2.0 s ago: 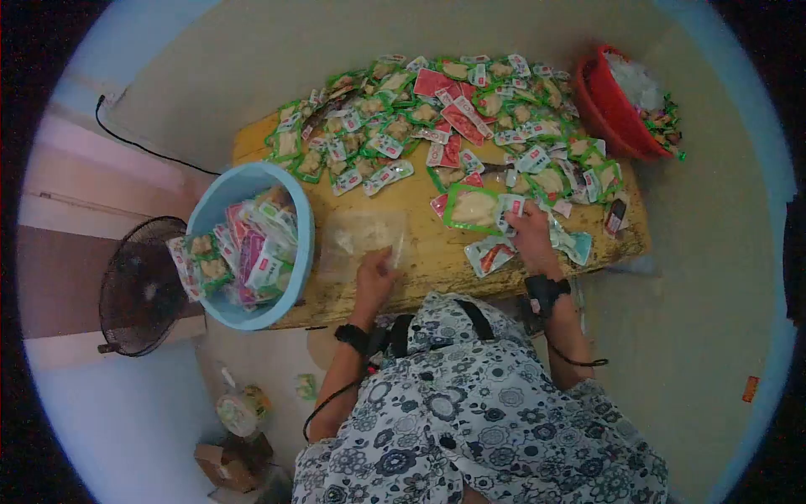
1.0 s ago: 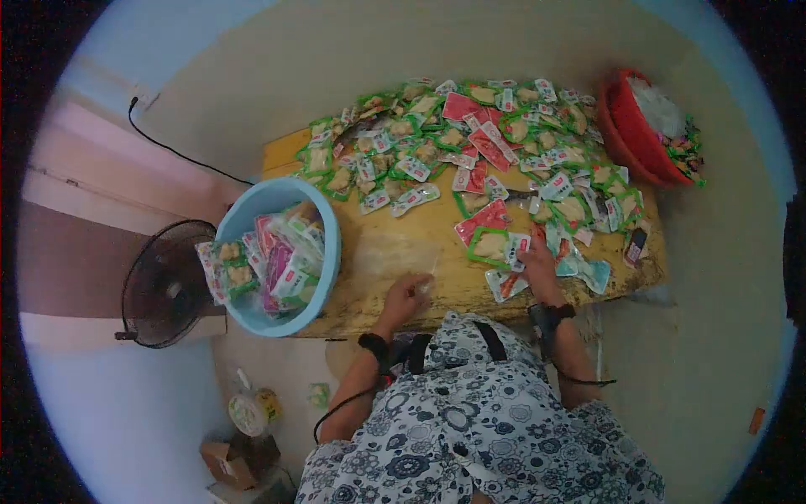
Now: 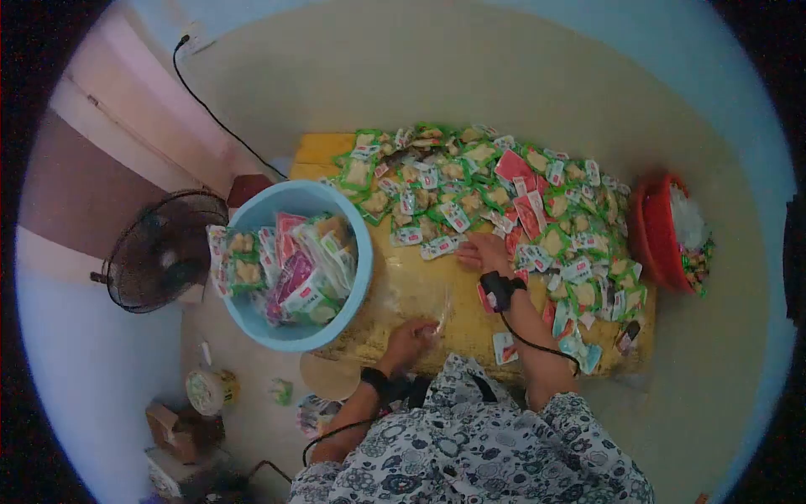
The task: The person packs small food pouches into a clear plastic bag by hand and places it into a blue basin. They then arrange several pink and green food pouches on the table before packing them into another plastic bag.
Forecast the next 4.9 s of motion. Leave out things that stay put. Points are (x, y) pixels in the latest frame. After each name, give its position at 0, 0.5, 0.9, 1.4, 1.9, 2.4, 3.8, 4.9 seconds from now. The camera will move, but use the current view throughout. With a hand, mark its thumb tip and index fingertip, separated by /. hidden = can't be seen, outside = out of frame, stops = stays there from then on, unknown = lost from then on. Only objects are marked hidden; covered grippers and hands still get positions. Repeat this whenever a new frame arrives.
clear plastic bag: (413, 292) (409, 299) (413, 299) (428, 298) (440, 317) (424, 320) (418, 318) (425, 319)
green food pouch: hidden (463, 206) (490, 218) (484, 316) (469, 311) (412, 319) (406, 320) (410, 334)
green food pouch: (429, 236) (429, 236) (429, 236) (429, 236) (429, 236) (429, 236) (471, 259) (426, 302)
left hand: (432, 333)/(435, 324) (430, 336)/(431, 323) (428, 335)/(429, 314) (441, 334)/(443, 297) (464, 347)/(484, 310) (449, 344)/(452, 310) (435, 343)/(434, 307) (452, 353)/(469, 323)
right hand: (470, 235)/(468, 238) (452, 228)/(460, 203) (507, 224)/(510, 211) (505, 320)/(504, 308) (485, 319)/(483, 307) (439, 326)/(437, 328) (494, 271)/(489, 266) (450, 310)/(445, 307)

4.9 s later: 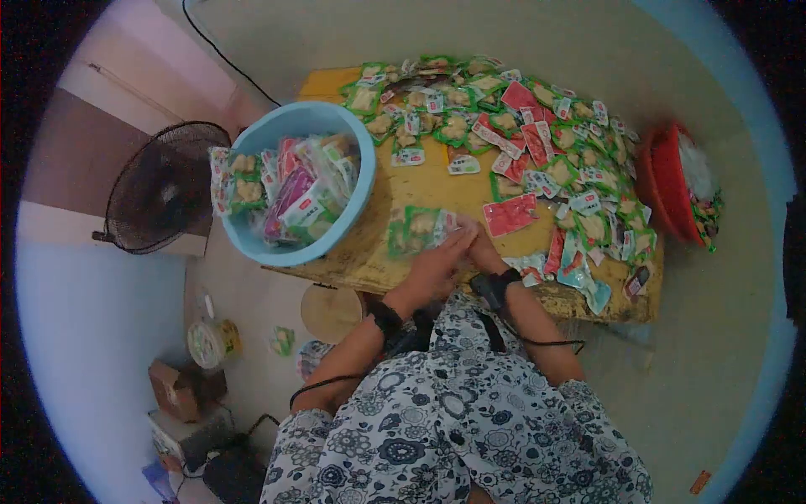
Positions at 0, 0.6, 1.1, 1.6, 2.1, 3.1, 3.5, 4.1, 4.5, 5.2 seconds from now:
clear plastic bag: (426, 232) (422, 224) (422, 226) (424, 236) (420, 234) (429, 233) (430, 234) (437, 238) stops
green food pouch: (408, 242) (417, 238) (418, 241) (423, 251) (419, 248) (423, 248) (434, 251) (418, 253) stops
green food pouch: (428, 224) (419, 209) (421, 212) (426, 221) (422, 219) (429, 216) (424, 215) (434, 223) stops
green food pouch: (407, 147) (407, 147) (407, 147) (407, 147) (407, 147) (503, 213) (504, 261) (494, 265) (513, 263) (488, 257)
left hand: (454, 268)/(473, 229) (399, 245)/(394, 218) (403, 234)/(395, 211) (413, 237)/(413, 212) (414, 242)/(415, 213) (418, 231)/(421, 207) (435, 249)/(434, 223) (484, 272)/(483, 259) (462, 259)/(449, 252) (468, 259)/(458, 256)
right hand: (453, 227)/(447, 226) (439, 228)/(443, 208) (440, 228)/(443, 202) (438, 237)/(435, 218) (445, 168)/(448, 169) (526, 207)/(527, 200) (524, 254)/(526, 244) (513, 267)/(510, 257) (525, 265)/(521, 262) (501, 257)/(496, 254)

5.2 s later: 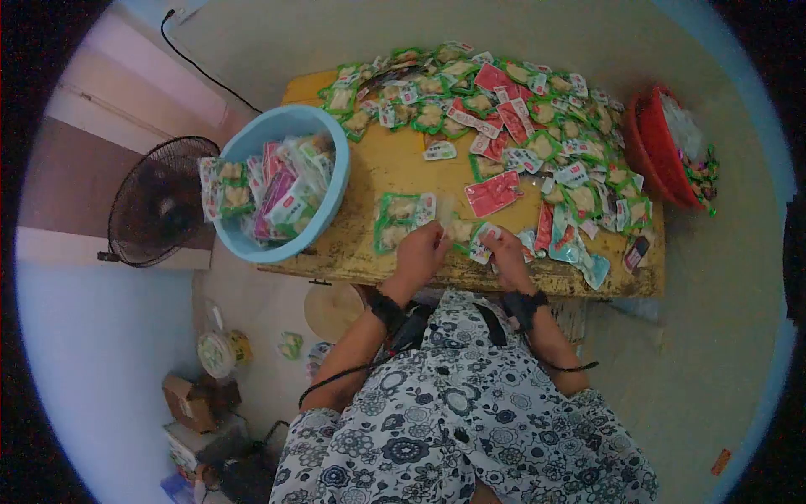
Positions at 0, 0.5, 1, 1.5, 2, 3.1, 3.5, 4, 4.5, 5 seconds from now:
clear plastic bag: (413, 223) (406, 222) (405, 222) (399, 225) (390, 221) (390, 214) (394, 215) (401, 218) (405, 225) (404, 226)
green food pouch: (393, 237) (388, 236) (387, 236) (380, 236) (375, 235) (374, 227) (377, 229) (381, 230) stops
green food pouch: (407, 208) (400, 208) (399, 208) (395, 210) (392, 206) (390, 200) (395, 201) (402, 204) stops
green food pouch: (471, 237) (469, 227) (468, 233) (417, 233) (400, 234) hidden hidden hidden hidden hidden
green food pouch: (431, 116) (431, 116) (431, 116) (431, 116) (431, 116) (428, 119) (428, 128) (469, 226) (472, 228) (477, 232)
left hand: (448, 239)/(438, 238) (443, 237)/(434, 235) (439, 243)/(434, 242) (449, 244)/(445, 238) (443, 245)/(437, 239) (423, 249)/(423, 249) (427, 248)/(425, 251) (428, 246)/(427, 248) (428, 251)/(425, 252) (424, 247)/(421, 247)
right hand: (484, 235)/(480, 233) (483, 228)/(480, 225) (483, 232)/(480, 229) (444, 237)/(437, 236) (429, 231)/(426, 230) (434, 130)/(422, 106) (427, 133)/(431, 122) (473, 241)/(476, 221) (482, 231)/(496, 200) (489, 224)/(492, 222)

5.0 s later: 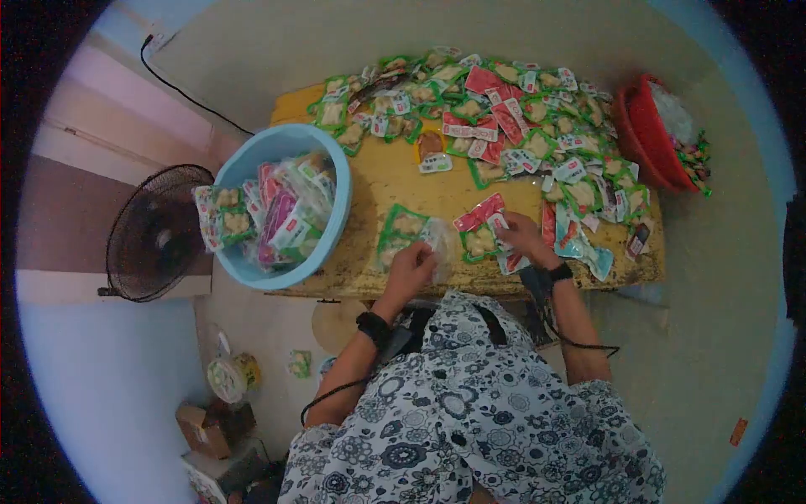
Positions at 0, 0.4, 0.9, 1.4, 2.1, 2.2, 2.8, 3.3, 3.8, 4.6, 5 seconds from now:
clear plastic bag: (413, 241) (413, 238) (413, 237) (414, 236) (417, 235) (418, 234) (393, 221) (415, 232) (414, 228) (444, 231) (422, 234)
green food pouch: (484, 238) (470, 244) (423, 229) (413, 223) (414, 218) (412, 217) hidden hidden hidden hidden hidden
left hand: (433, 259)/(430, 259) (440, 249)/(435, 247) (461, 257)/(458, 250) (457, 254)/(455, 242) (411, 236)/(407, 227) (410, 235)/(406, 225) (400, 246)/(363, 205) (419, 246)/(410, 218) (415, 244)/(404, 216) (442, 263)/(436, 229) (414, 254)/(409, 223)
right hand: (495, 229)/(497, 227) (484, 244)/(484, 241) (452, 236)/(450, 236) (447, 220)/(445, 222) (453, 238)/(460, 231) (447, 236)/(454, 230) (404, 223)/(404, 211) (432, 221)/(430, 214) (446, 211)/(443, 205) (497, 198)/(497, 192) (453, 211)/(451, 202)

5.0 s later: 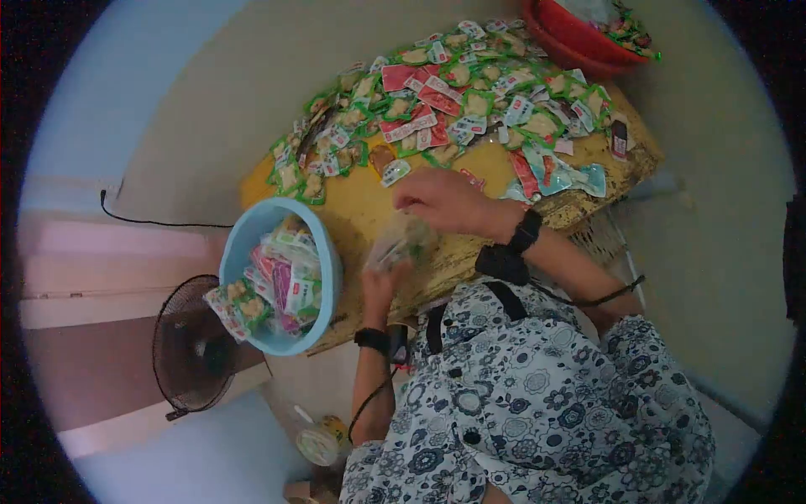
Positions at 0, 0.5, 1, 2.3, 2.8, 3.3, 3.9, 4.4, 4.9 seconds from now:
left hand: (408, 263)/(391, 239) (396, 258)/(385, 243) (369, 254)/(372, 251) (393, 229)/(388, 221) (348, 259)/(343, 255) (347, 267)/(343, 262) (367, 253)/(366, 240) (370, 253)/(371, 240) (370, 253)/(375, 246)
right hand: (409, 211)/(404, 204) (407, 212)/(402, 208) (423, 207)/(423, 198) (421, 206)/(419, 198) (427, 201)/(428, 194) (431, 205)/(433, 197) (435, 207)/(433, 198) (428, 217)/(420, 215) (429, 206)/(422, 210)

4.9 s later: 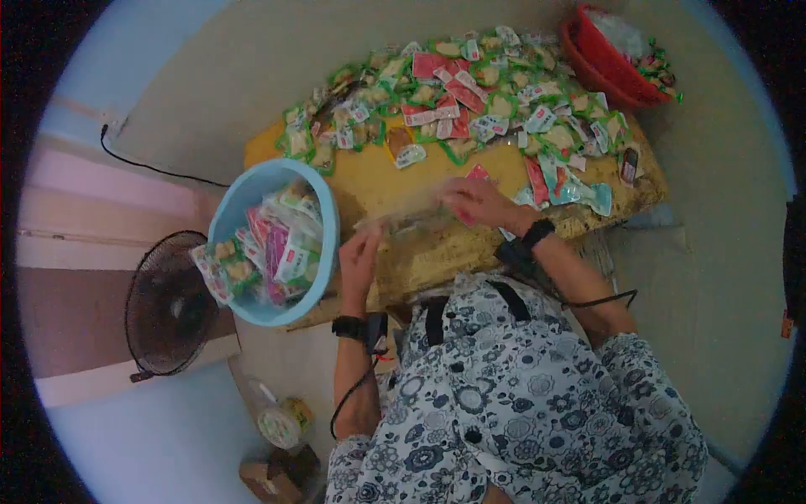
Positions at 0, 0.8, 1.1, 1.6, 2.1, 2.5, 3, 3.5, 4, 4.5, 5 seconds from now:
clear plastic bag: (411, 213) (412, 213) (420, 218) (423, 215) (412, 217) (406, 228) (229, 247) (225, 257) (234, 225) (248, 216) (248, 216)
green food pouch: hidden hidden hidden hidden (412, 197) (397, 204) (218, 232) (217, 238) (232, 213) (245, 203) (245, 203)
left hand: (378, 233)/(382, 226) (389, 221)/(369, 205) (404, 222)/(395, 187) (417, 238)/(418, 213) (396, 213)/(402, 225) (382, 231)/(400, 235) (214, 254)/(223, 260) (218, 251)/(203, 247) (265, 238)/(243, 224) (349, 213)/(340, 194) (392, 231)/(385, 214)
right hand: (448, 194)/(439, 197) (442, 204)/(454, 209) (444, 210)/(459, 215) (437, 197)/(447, 203) (460, 193)/(457, 187) (427, 204)/(423, 196) (449, 190)/(438, 189) (469, 203)/(462, 196) (520, 234)/(519, 224) (508, 266)/(496, 256) (495, 253)/(495, 256)

